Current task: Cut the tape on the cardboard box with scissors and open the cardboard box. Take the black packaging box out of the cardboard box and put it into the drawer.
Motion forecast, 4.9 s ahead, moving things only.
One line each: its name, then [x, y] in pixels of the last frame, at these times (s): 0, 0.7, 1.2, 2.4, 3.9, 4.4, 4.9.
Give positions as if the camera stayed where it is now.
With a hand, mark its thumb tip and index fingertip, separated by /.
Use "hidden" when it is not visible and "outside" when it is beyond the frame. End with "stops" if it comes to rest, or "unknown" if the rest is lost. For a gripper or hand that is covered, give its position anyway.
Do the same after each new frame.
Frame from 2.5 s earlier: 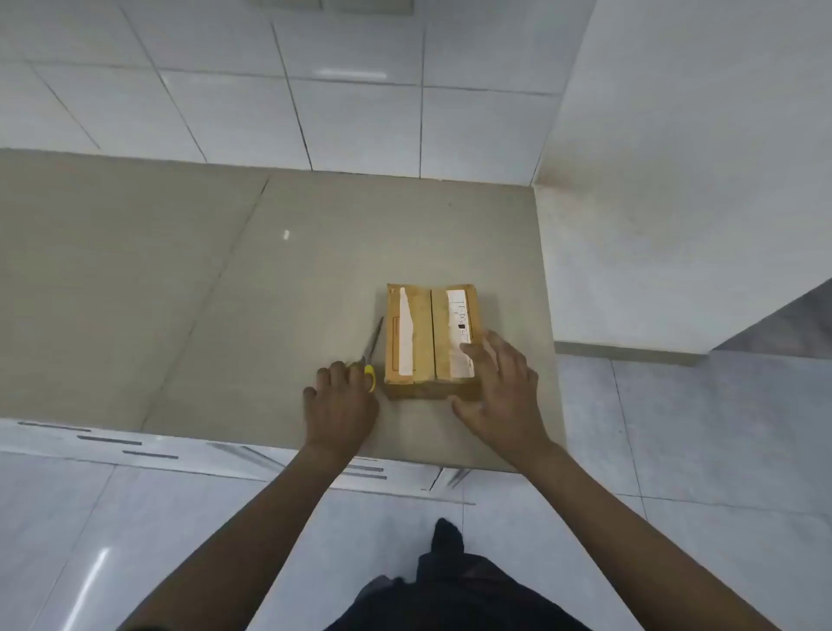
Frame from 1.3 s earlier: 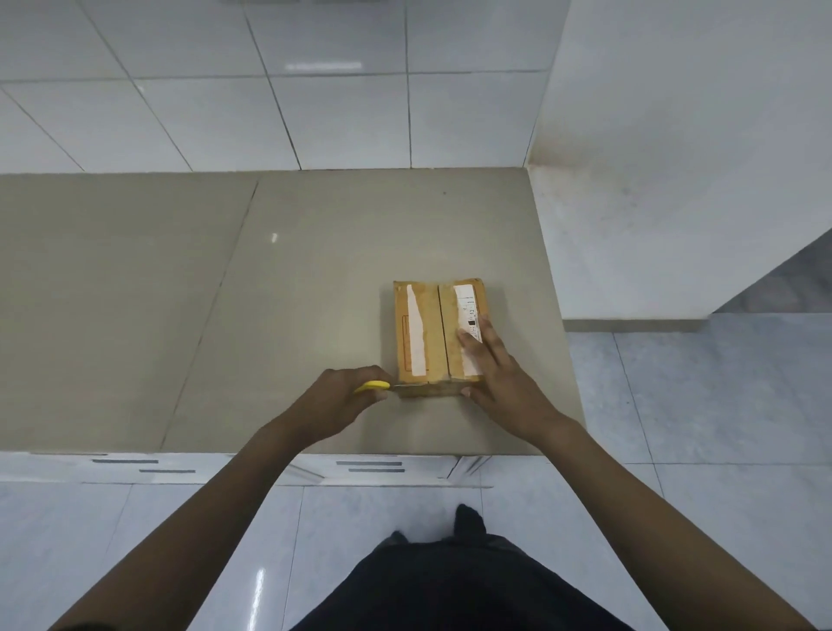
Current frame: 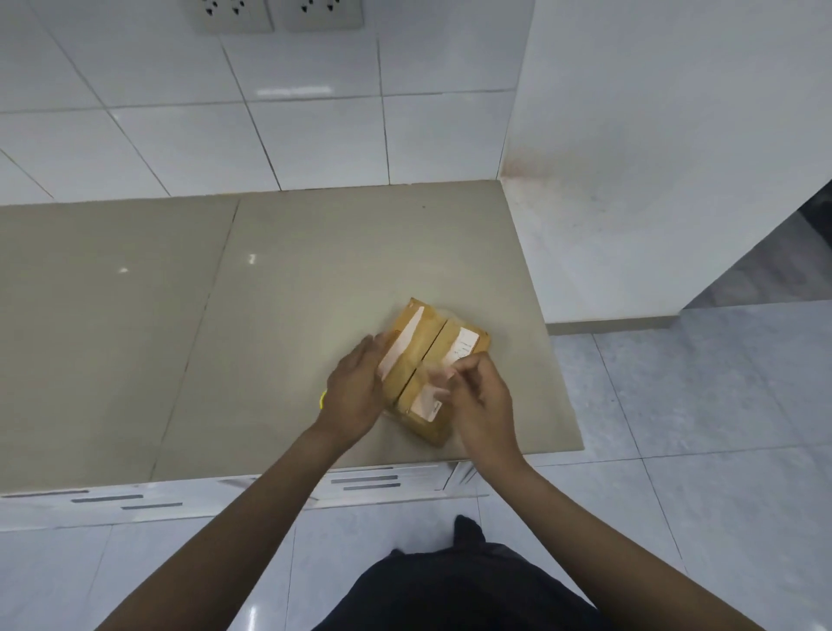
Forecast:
brown cardboard box: [429, 368] [440, 367] [442, 369] [442, 361] [450, 347] [454, 345] [447, 336]
small black packaging box: hidden hidden hidden hidden [441, 324] [440, 334] [351, 441]
strip of clear tape: [446, 377] [635, 294] hidden hidden hidden hidden hidden
left hand: [385, 365]/[384, 332] [434, 387]/[406, 341] [437, 386]/[407, 344] [385, 380]/[393, 339] [435, 396]/[394, 328] [413, 407]/[391, 346] [277, 519]/[294, 518]
right hand: [446, 365]/[449, 375] [652, 297]/[648, 303] [515, 390]/[527, 375] [488, 355]/[485, 339] [456, 350]/[462, 314] [461, 355]/[466, 330] [380, 455]/[382, 428]

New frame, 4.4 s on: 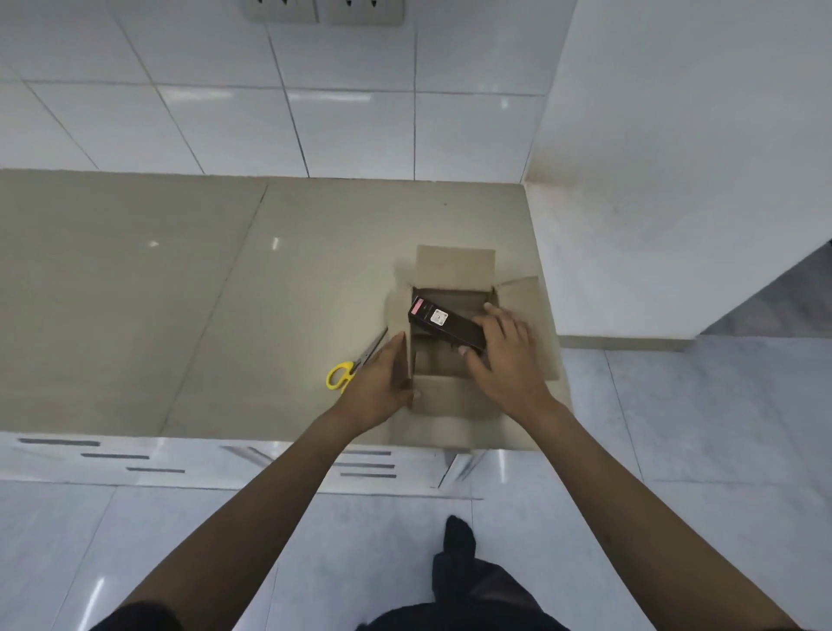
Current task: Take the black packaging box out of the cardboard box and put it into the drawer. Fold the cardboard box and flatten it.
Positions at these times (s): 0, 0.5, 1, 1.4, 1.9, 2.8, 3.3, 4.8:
brown cardboard box: [462, 338] [456, 328] [456, 328] [456, 328] [456, 328] [456, 328] [456, 328] [440, 300]
small black packaging box: [449, 324] [352, 419] [353, 400] [355, 399] [334, 461] [353, 480] hidden hidden
white drawer: [364, 454] [364, 454] [364, 454] [352, 465] [335, 505] [330, 500] [347, 455] [351, 448]
left hand: [416, 393]/[399, 332] [273, 486]/[289, 487] [313, 449]/[351, 449] [304, 466]/[345, 464] [296, 522]/[340, 525] [305, 517]/[338, 512] [328, 456]/[355, 454] [332, 387]/[356, 370]
right hand: [467, 347]/[475, 323] [378, 436]/[383, 410] [372, 411]/[378, 378] [372, 411]/[386, 382] [360, 470]/[363, 436] [366, 472]/[361, 436] [383, 473]/[368, 430] [457, 279]/[459, 262]

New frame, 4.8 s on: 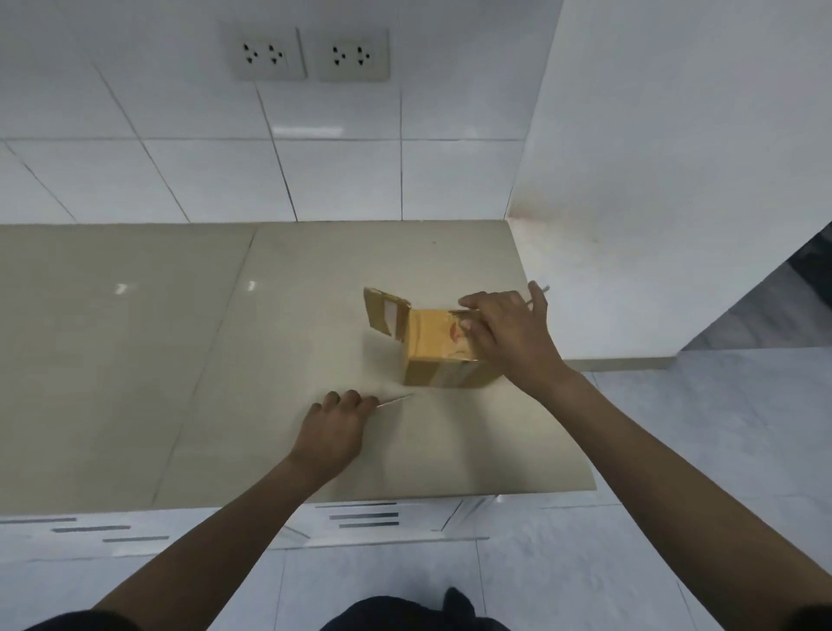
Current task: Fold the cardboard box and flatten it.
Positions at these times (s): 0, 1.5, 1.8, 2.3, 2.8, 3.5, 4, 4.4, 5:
brown cardboard box: [445, 342] [453, 357] stops
yellow-handled scissors: [374, 406] [437, 269] [427, 314] [410, 415] [407, 438] stops
left hand: [338, 439]/[361, 418] [382, 289]/[426, 262] [387, 338]/[416, 312] [405, 413]/[399, 379] [417, 385]/[432, 310] [424, 389]/[432, 309] [419, 382]/[435, 305] stops
right hand: [463, 322]/[462, 305] [468, 365]/[458, 306] [468, 367]/[458, 302] [471, 369]/[466, 328] [475, 340]/[471, 333] [462, 348]/[460, 343] [470, 342]/[464, 340] [476, 346]/[460, 342] [473, 338]/[465, 341]

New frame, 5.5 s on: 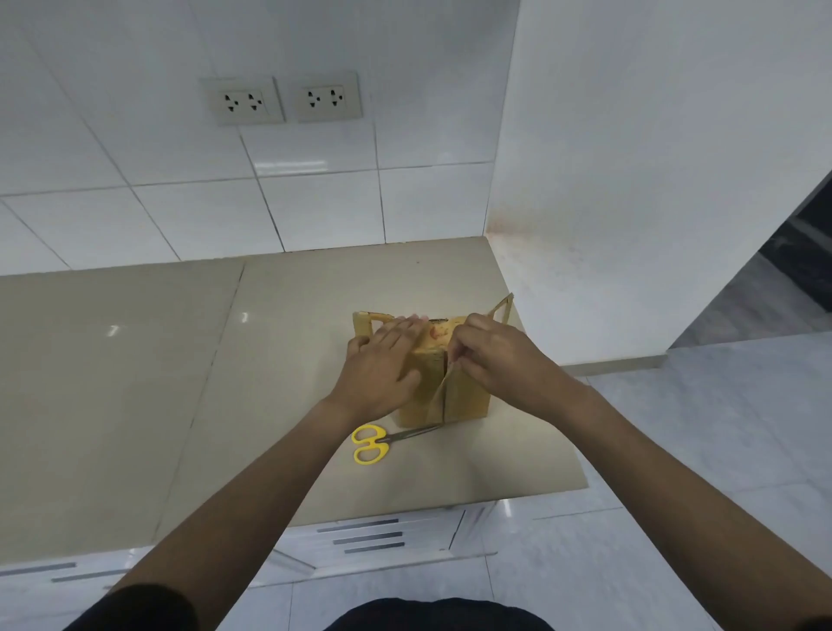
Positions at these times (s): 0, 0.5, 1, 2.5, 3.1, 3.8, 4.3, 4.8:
brown cardboard box: [438, 368] [439, 362] [415, 350] [395, 382] [415, 398] [411, 398] [410, 386] [408, 373]
strip of clear tape: [442, 384] [466, 396] [554, 282] hidden hidden hidden hidden hidden
left hand: [417, 365]/[423, 313] [455, 349]/[418, 328] [369, 298]/[369, 331] [360, 336]/[344, 363] [387, 374]/[388, 366] [427, 401]/[364, 380] [329, 375]/[349, 370] [310, 409]/[351, 373]
right hand: [460, 355]/[453, 359] [491, 381]/[486, 382] [575, 283]/[589, 282] [573, 444]/[617, 453] [472, 346]/[459, 358] [458, 361]/[465, 340] [485, 336]/[483, 335] [502, 386]/[480, 354]

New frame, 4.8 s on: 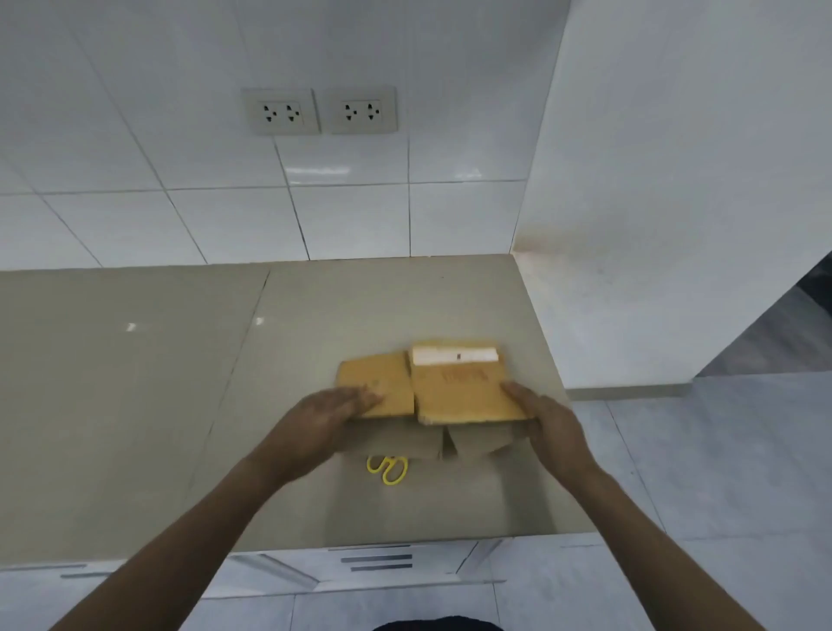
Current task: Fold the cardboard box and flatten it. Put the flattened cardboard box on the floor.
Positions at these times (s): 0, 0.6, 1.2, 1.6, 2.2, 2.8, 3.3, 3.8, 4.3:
brown cardboard box: [433, 397] [408, 424] [402, 424] [416, 426] [661, 456] [802, 439] [722, 385] [642, 397] [592, 419]
left hand: [331, 428]/[375, 394] [393, 447]/[385, 392] [327, 407]/[297, 405] [327, 378]/[337, 401] [548, 407]/[565, 426] [696, 380]/[692, 390] [654, 353]/[665, 359] [596, 378]/[597, 387] [561, 410]/[565, 412]
right hand: [530, 416]/[508, 381] [440, 426]/[451, 388] [461, 403]/[491, 383] [494, 396]/[513, 374] [770, 427]/[771, 396] outside [783, 370]/[774, 371] [677, 389]/[670, 385] [615, 414]/[614, 406]

